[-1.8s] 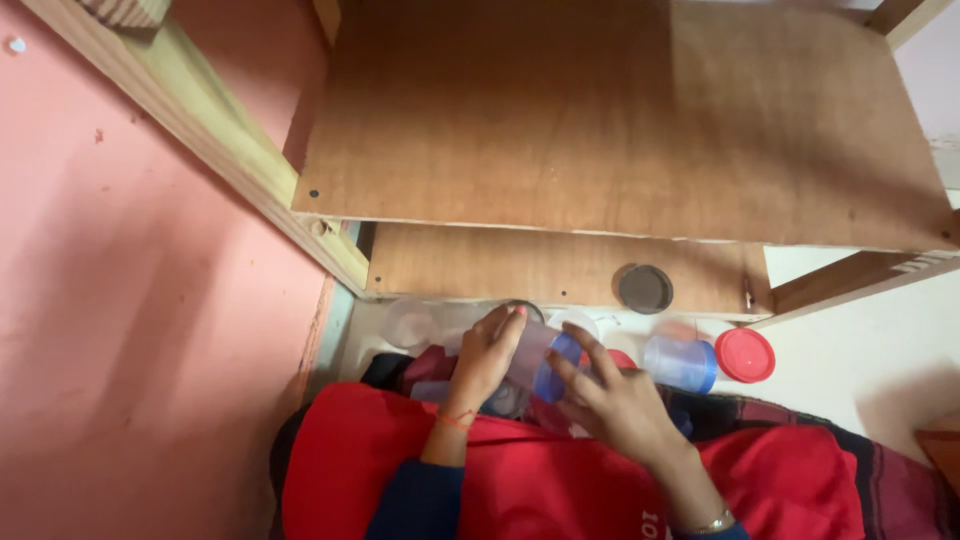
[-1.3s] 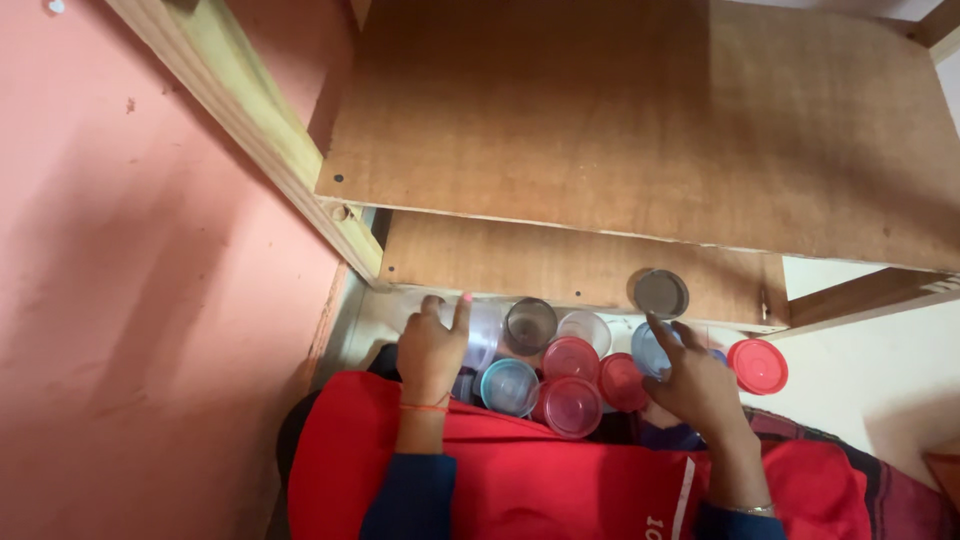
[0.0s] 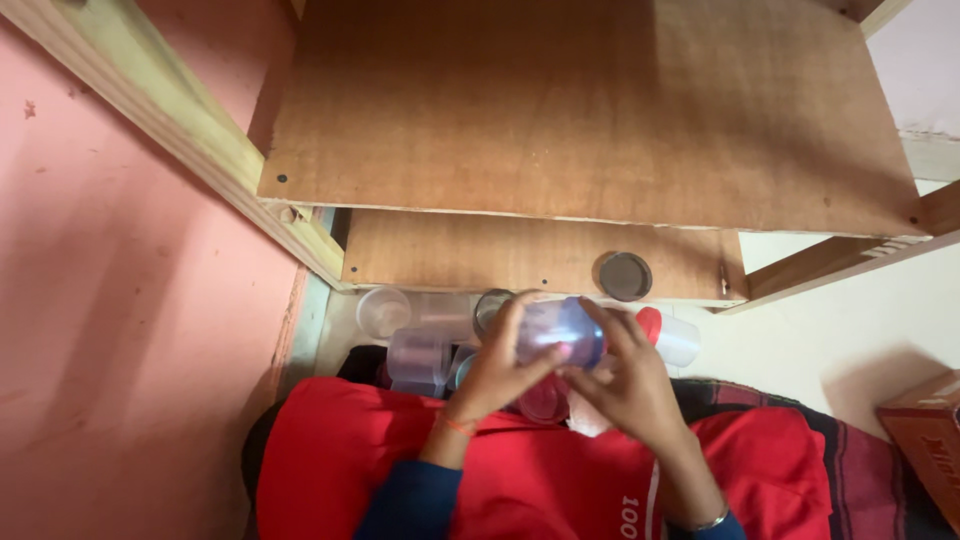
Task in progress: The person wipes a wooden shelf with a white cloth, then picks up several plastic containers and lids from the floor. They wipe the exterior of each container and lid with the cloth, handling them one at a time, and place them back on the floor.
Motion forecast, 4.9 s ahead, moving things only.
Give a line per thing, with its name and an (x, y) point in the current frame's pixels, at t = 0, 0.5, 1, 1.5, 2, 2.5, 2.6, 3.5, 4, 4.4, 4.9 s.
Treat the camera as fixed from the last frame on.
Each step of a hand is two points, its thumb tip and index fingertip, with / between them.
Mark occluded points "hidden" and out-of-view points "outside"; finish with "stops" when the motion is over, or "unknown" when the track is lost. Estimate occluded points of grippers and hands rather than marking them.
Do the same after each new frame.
clear plastic container: (547, 332) (534, 351) (547, 348) (512, 359) (517, 321) (653, 323) (650, 328) stops
dark blue plastic lid: (586, 333) (565, 358) (590, 353) (550, 371) (629, 355) (655, 413) stops
clear plastic container: (591, 371) (591, 371) (591, 371) (591, 371) (591, 371) (591, 371) (594, 375) (586, 339) (534, 348) (602, 353) (597, 391)
red plastic lid: (596, 360) (596, 360) (596, 360) (596, 360) (596, 360) (596, 360) (598, 369) (623, 348) (561, 362) (649, 382) (637, 389)
red plastic lid: (648, 326) (648, 326) (648, 326) (648, 326) (648, 326) (648, 326) (648, 326) (648, 326) (648, 326) (648, 326) (665, 352)
white cloth: (586, 415) (571, 431) (548, 419) (605, 415) (654, 413) (652, 390) (649, 393) (643, 424) (660, 438) (671, 447) (667, 404)
left hand: (570, 350)/(553, 293) (520, 324)/(527, 320) (534, 333)/(533, 314) (506, 315)/(533, 334) (498, 295)/(503, 291) (583, 364)/(574, 320) (580, 382)/(586, 342) (569, 342)/(566, 301) (516, 312)/(529, 320) (584, 352)/(573, 329) (598, 420)/(617, 366)
right hand: (566, 367)/(585, 298) (541, 386)/(559, 310) (565, 356)/(582, 316) (525, 406)/(540, 347) (617, 377)/(626, 310) (633, 354)/(675, 280) (630, 358)/(662, 285) (614, 381)/(633, 307) (556, 400)/(545, 335) (638, 418)/(638, 360) (653, 367)/(671, 308)

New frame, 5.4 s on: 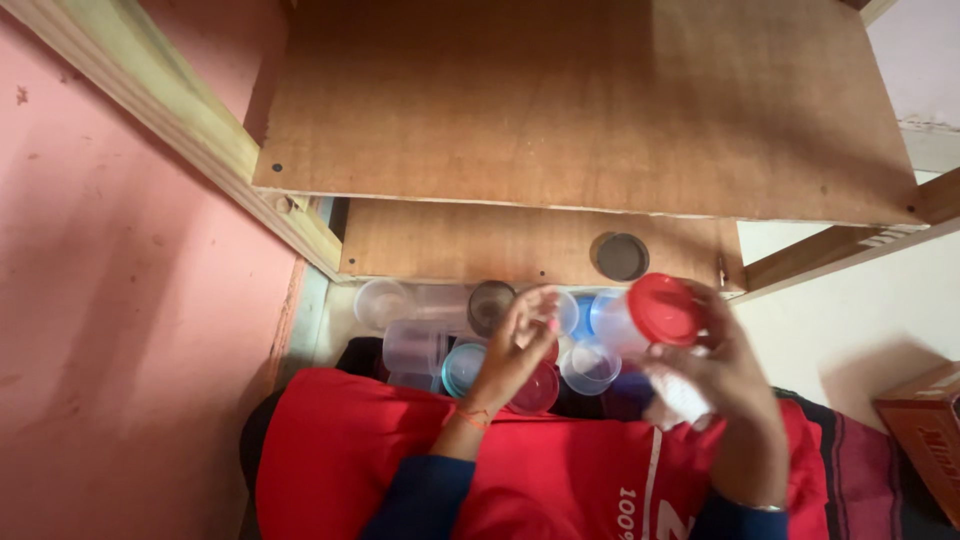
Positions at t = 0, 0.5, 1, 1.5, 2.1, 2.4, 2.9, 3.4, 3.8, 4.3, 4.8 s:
clear plastic container: (630, 324) (556, 323) (579, 364) (598, 427) stops
red plastic lid: (665, 309) (591, 329) (661, 346) (643, 377) stops
textured smoky transparent jar: (490, 307) (490, 307) (490, 307) (490, 307) (505, 295) (543, 300) (588, 348) (556, 311) (549, 309) (563, 340) (535, 305)
white cloth: (679, 395) (604, 400) (677, 417) (674, 397) (630, 347) (551, 320) (622, 317) (574, 312) (568, 312) (602, 331) (556, 318)
left hand: (555, 321)/(552, 288) (572, 341)/(549, 289) (574, 347)/(563, 333) (553, 344)/(564, 317) (490, 293)/(481, 288) (531, 307)/(530, 313) (562, 360)/(549, 351) (545, 336)/(533, 335) (542, 321)/(531, 321) (534, 324)/(537, 302) (536, 322)/(521, 302)
right hand: (653, 350)/(673, 289) (582, 350)/(592, 316) (656, 376)/(673, 314) (641, 365)/(683, 333) (636, 326)/(647, 305) (575, 340)/(571, 301) (634, 309)/(602, 291) (578, 333)/(595, 294) (562, 332)/(585, 286) (590, 366)/(577, 305) (521, 355)/(560, 291)

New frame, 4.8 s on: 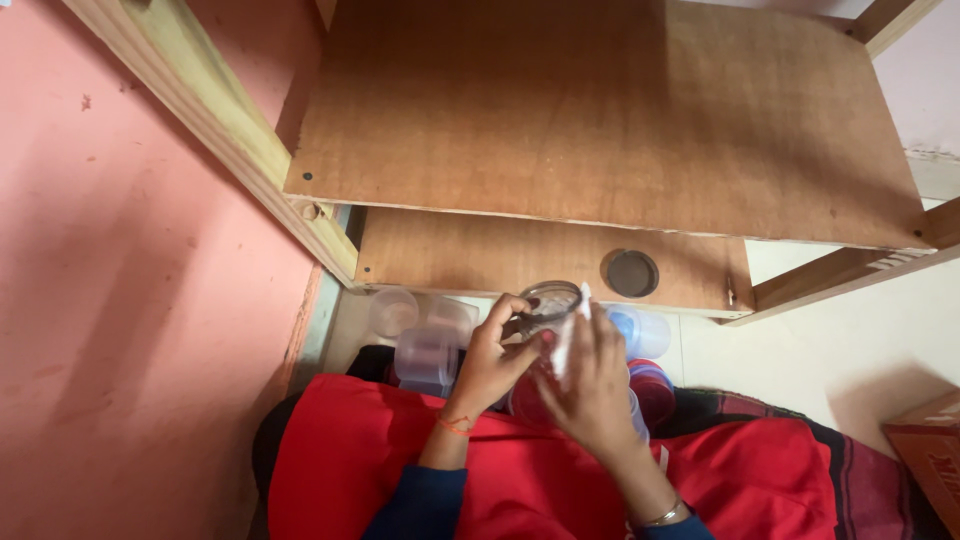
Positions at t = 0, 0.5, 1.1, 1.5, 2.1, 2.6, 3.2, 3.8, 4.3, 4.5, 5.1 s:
textured smoky transparent jar: (550, 320) (543, 315) (547, 341) (557, 360) (550, 350) (580, 387) (586, 360) (532, 329) (541, 368) (548, 362) (539, 370)
white cloth: (570, 333) (570, 322) (589, 330) (601, 313) (576, 410) (574, 325) (640, 314) (575, 359) (543, 391) (532, 379) (520, 381)
left hand: (549, 336)/(535, 316) (554, 335)/(534, 307) (548, 335)/(545, 296) (563, 350)/(566, 311) (582, 401)/(518, 312) (614, 432)/(546, 355) (611, 396)/(539, 317) (525, 327)/(502, 289) (546, 355)/(539, 313) (496, 326)/(533, 294) (519, 321)/(525, 301)
right hand: (534, 368)/(576, 307) (547, 371)/(574, 308) (577, 380)/(586, 308) (602, 352)/(602, 297) (599, 350)/(561, 339) (600, 349)/(579, 337) (641, 330)/(630, 321) (576, 392)/(556, 368) (535, 431)/(518, 393) (533, 425)/(521, 390) (521, 418)/(510, 379)

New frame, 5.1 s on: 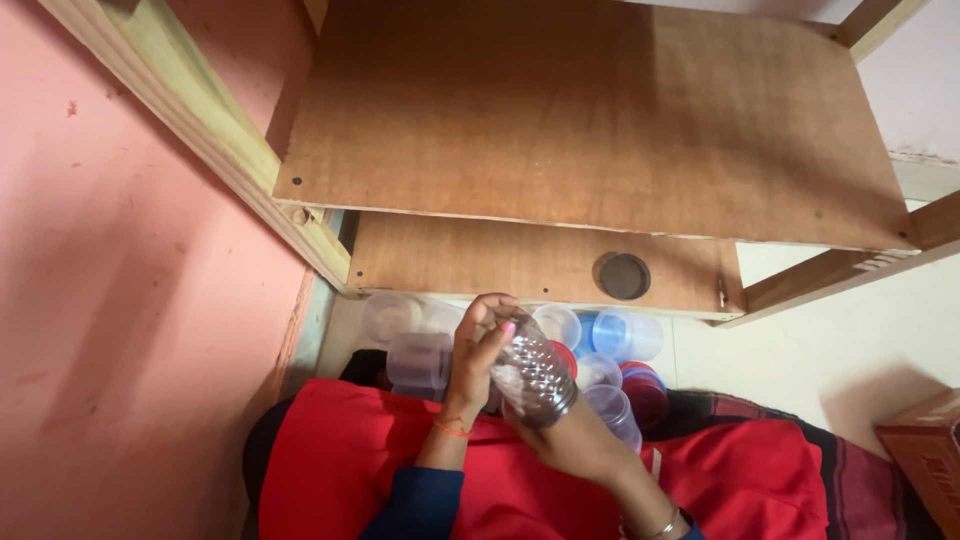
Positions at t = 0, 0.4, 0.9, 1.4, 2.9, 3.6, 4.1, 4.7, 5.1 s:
textured smoky transparent jar: (531, 370) (532, 368) (539, 356) (537, 358) (526, 356) (519, 350) (541, 336) (531, 339) (550, 330)
white cloth: (513, 382) (536, 392) (518, 367) (520, 373) (541, 385) (532, 388) (551, 370) (566, 389) (616, 352)
left hand: (511, 323)/(517, 302) (492, 326)/(514, 301) (505, 312)/(523, 300) (487, 320)/(516, 289) (493, 327)/(506, 296) (489, 317)/(496, 295) (492, 325)/(508, 285) (493, 333)/(502, 284) (526, 334)/(516, 285)
right hand: (514, 419)/(503, 380) (552, 423)/(522, 421) (531, 389)/(512, 353) (515, 415)/(504, 403) (537, 412)/(530, 376) (528, 402)/(529, 415) (532, 391)/(528, 389) (557, 380)/(546, 356) (595, 342)/(591, 350)

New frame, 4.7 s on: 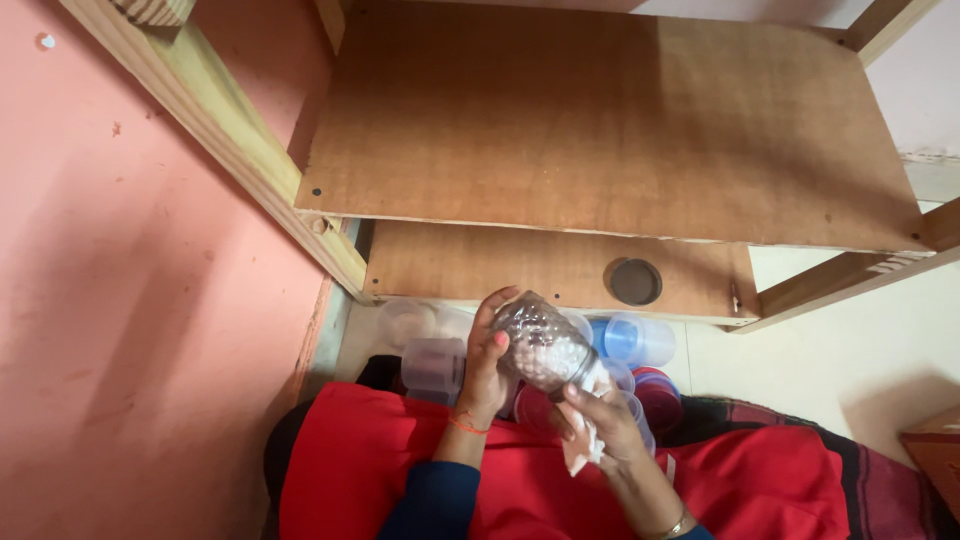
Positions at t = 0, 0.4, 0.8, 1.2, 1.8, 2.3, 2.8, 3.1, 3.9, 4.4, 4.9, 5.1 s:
textured smoky transparent jar: (543, 343) (561, 335) (570, 332) (592, 283) (565, 262) stops
dark grey round lid: (634, 280) (634, 280) (634, 280) (634, 280) (629, 278) (542, 337) (519, 330) (532, 338) (519, 329) (543, 340) (544, 342) (540, 329)
white cloth: (578, 393) (627, 358) (638, 346) (611, 308) (629, 301) (568, 358) (516, 347) (544, 335) (520, 359) (568, 331) (562, 329) (515, 350)
left hand: (505, 337)/(515, 289) (538, 339)/(528, 291) (547, 336)/(534, 297) (537, 328)/(514, 297) (538, 328)/(518, 301) (521, 315)/(549, 302) (495, 308)/(543, 313) (511, 310)/(543, 305) (498, 310)/(528, 300) (526, 321)/(530, 324) (526, 320)/(547, 316) (502, 309)/(544, 308)
right hand: (568, 384)/(558, 360) (606, 347)/(602, 355) (610, 339)/(611, 339) (626, 326)/(612, 302) (627, 310)/(627, 300) (563, 373)/(564, 350) (535, 398)/(518, 379) (548, 373)/(541, 356) (531, 393)/(522, 364) (571, 355)/(567, 325) (576, 359)/(559, 332) (527, 395)/(513, 368)

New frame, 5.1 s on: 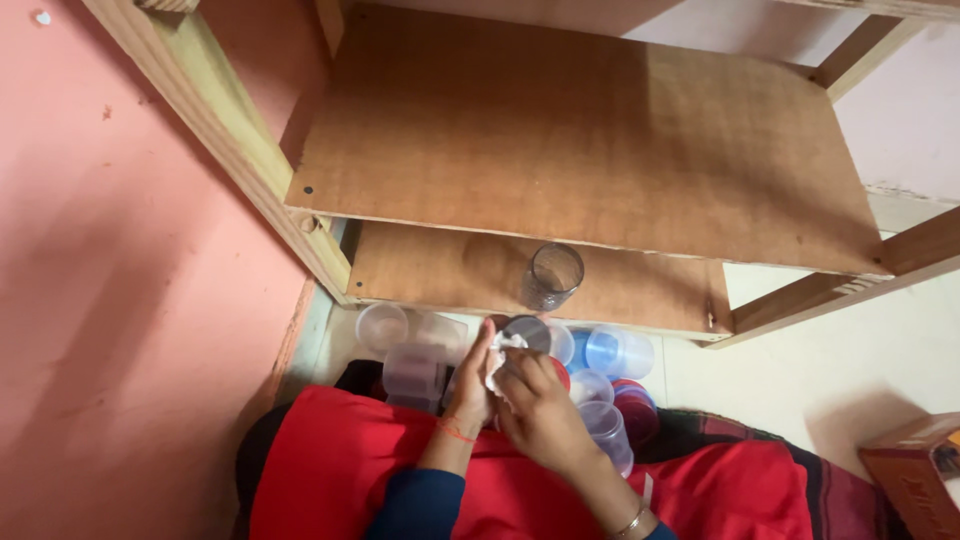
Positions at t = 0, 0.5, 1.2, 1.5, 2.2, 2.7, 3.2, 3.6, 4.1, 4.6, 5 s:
dark grey round lid: (525, 339) (535, 341) (537, 342) (555, 334) (531, 344) (541, 336) (511, 340) (516, 345) (518, 357) (509, 342) (539, 341)
white cloth: (499, 360) (543, 326) (550, 330) (556, 402) (549, 321) (577, 333) (505, 355) (521, 347) (523, 354) (535, 362) (547, 335)
left hand: (488, 319)/(528, 320) (527, 339)/(528, 341) (531, 347)/(534, 344) (538, 357)/(543, 348) (524, 341)/(524, 339) (511, 332)/(525, 324) (479, 316)/(517, 314) (497, 327)/(527, 324) (485, 323)/(537, 334) (482, 320)/(510, 311) (520, 340)/(525, 341)
right hand: (510, 405)/(497, 378) (553, 361)/(544, 335) (548, 356)/(546, 332) (560, 347)/(546, 345) (549, 367)/(546, 341) (569, 341)/(569, 321) (529, 384)/(514, 364) (529, 382)/(520, 357) (533, 382)/(526, 369) (532, 374)/(546, 368) (558, 368)/(547, 341)

